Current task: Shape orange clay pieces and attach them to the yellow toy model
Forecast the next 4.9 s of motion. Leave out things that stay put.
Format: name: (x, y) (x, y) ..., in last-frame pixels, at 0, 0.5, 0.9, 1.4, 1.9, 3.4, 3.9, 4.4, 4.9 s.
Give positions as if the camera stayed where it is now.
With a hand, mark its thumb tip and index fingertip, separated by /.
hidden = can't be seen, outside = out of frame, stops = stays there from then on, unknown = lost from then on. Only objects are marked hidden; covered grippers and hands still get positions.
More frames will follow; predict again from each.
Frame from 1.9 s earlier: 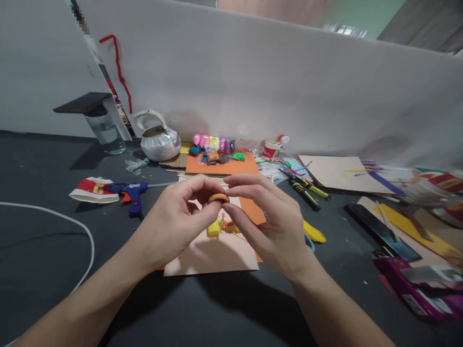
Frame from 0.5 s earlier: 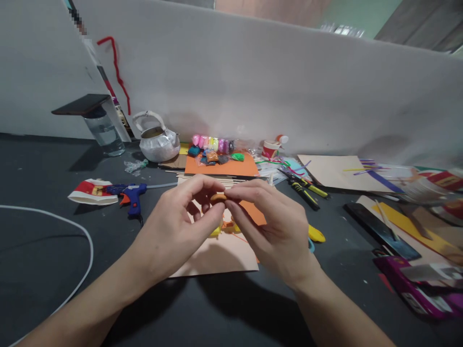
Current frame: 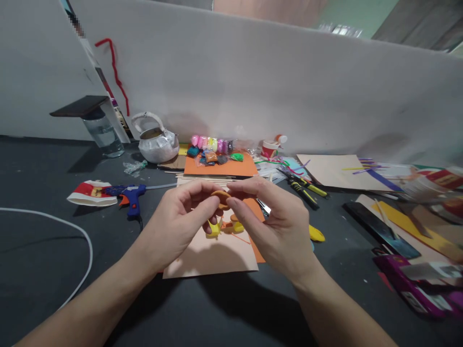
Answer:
orange clay piece: (221, 197) (227, 195) (223, 195) (222, 197) (224, 199) (232, 207) (234, 207) (232, 204) (231, 210)
left hand: (223, 195)/(230, 198) (214, 190)/(216, 193) (218, 195)/(217, 208) (210, 197)/(210, 211) (229, 211)/(235, 189) (227, 194)/(222, 208) (230, 196)/(224, 209) (233, 203)/(229, 202) (241, 219)/(245, 207)
right hand: (228, 197)/(223, 191) (235, 193)/(229, 190) (230, 195)/(224, 193) (229, 197)/(224, 195) (229, 196)/(225, 193) (225, 204)/(226, 207) (228, 204)/(229, 210) (227, 202)/(228, 205) (226, 207)/(225, 205)

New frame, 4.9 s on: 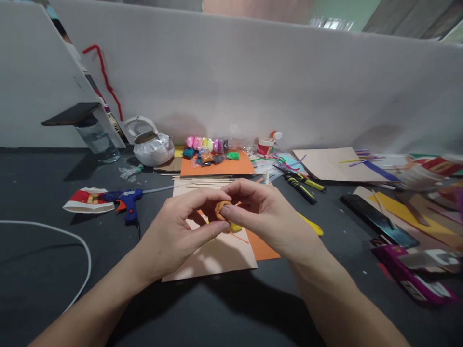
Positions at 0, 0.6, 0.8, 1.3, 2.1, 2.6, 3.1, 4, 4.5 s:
orange clay piece: (223, 210) (220, 208) (219, 207) (218, 215) (204, 201) (202, 199) (202, 198) (205, 199) (206, 197)
left hand: (233, 218)/(236, 206) (233, 217)/(234, 204) (232, 219)/(231, 201) (229, 233)/(239, 206) (207, 199)/(218, 196) (213, 197)/(212, 192) (213, 192)/(212, 196) (216, 193)/(216, 190) (212, 187)/(214, 190)
right hand: (217, 207)/(216, 205) (222, 207)/(216, 201) (231, 195)/(227, 191) (228, 233)/(219, 224) (211, 218)/(212, 203) (213, 215)/(207, 204) (215, 213)/(208, 206) (218, 209)/(204, 195) (216, 209)/(205, 188)

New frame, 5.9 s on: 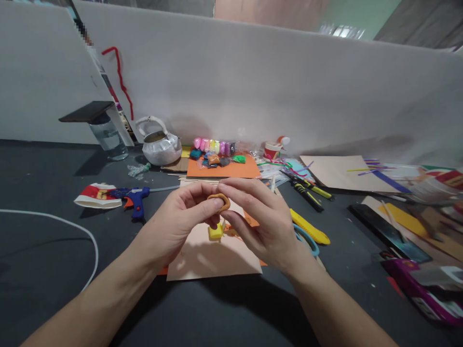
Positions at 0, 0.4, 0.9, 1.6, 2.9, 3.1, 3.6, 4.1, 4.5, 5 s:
left hand: (229, 197)/(233, 197) (230, 196)/(232, 198) (229, 194)/(235, 194) (227, 201)/(233, 201) (218, 204)/(225, 215) (211, 207)/(220, 211) (212, 203)/(218, 203) (214, 205)/(224, 200) (212, 203)/(217, 203) (214, 206)/(223, 201)
right hand: (225, 210)/(218, 189) (224, 212)/(216, 189) (221, 211)/(216, 186) (218, 218)/(212, 189) (217, 224)/(220, 189) (224, 210)/(220, 194) (225, 213)/(222, 201) (228, 212)/(223, 197) (230, 209)/(224, 199) (231, 209)/(223, 197)

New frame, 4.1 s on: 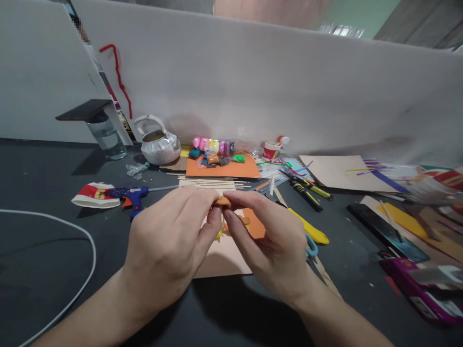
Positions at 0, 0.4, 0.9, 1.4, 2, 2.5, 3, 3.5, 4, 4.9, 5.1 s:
orange clay piece: (222, 201) (222, 202) (224, 201) (221, 198) (219, 203) (219, 206) (219, 211) (219, 212) (221, 206) stops
left hand: (213, 205)/(223, 200) (211, 203)/(216, 203) (213, 206)/(222, 201) (215, 202)/(229, 200) (214, 205)/(228, 199) (213, 206)/(225, 204) (216, 209)/(231, 211) (218, 211)/(231, 215) (226, 202)/(238, 198) (227, 198)/(233, 194) (230, 198)/(232, 200)
right hand: (227, 212)/(222, 197) (230, 209)/(223, 199) (230, 210)/(223, 197) (233, 207)/(218, 194) (236, 214)/(223, 198) (238, 214)/(223, 203) (232, 216)/(226, 205) (235, 214)/(227, 208) (236, 215)/(228, 199) (222, 216)/(222, 196) (222, 217)/(220, 194)

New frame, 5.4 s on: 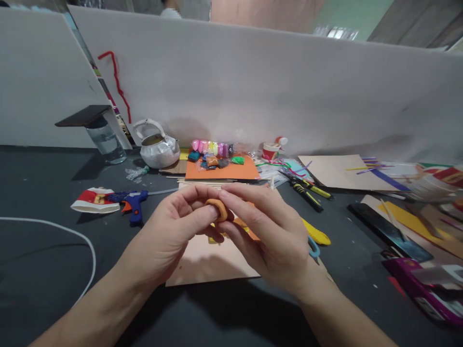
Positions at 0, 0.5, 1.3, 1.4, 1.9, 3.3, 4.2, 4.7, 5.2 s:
orange clay piece: (217, 210) (216, 209) (201, 216) (195, 221) (211, 228) (218, 230) stops
left hand: (227, 203)/(229, 199) (230, 203)/(232, 204) (208, 213)/(205, 215) (203, 219)/(200, 224) (218, 229)/(216, 229) (221, 225)/(216, 231) (223, 224)/(224, 230) stops
right hand: (225, 220)/(215, 198) (227, 218)/(215, 200) (238, 213)/(231, 197) (232, 227)/(230, 207) (232, 232)/(229, 222) (226, 226)/(227, 228) stops

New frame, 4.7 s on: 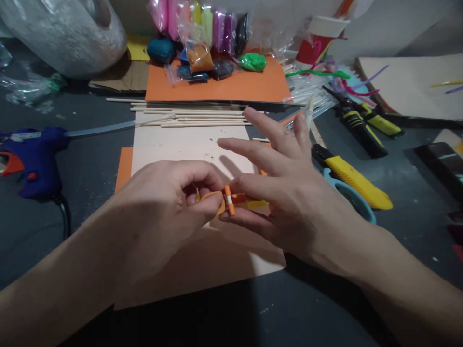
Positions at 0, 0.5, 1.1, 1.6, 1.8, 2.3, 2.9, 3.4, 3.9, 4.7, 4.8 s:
left hand: (222, 193)/(225, 205) (226, 193)/(229, 206) (221, 199)/(228, 209) (214, 199)/(220, 213) (210, 199)/(215, 213) (215, 198)/(222, 213) (214, 198)/(218, 214) (217, 202)/(216, 210) (220, 198)/(220, 200) (222, 202)/(227, 207) (224, 201)/(228, 210)
right hand: (223, 205)/(232, 200) (226, 199)/(228, 197) (228, 198)/(239, 205) (228, 197)/(233, 203) (228, 195)/(231, 203) (229, 204)/(233, 205) (227, 198)/(231, 207) (231, 202)/(225, 206) (230, 198)/(224, 201) (233, 193)/(228, 201) (230, 194)/(226, 202)

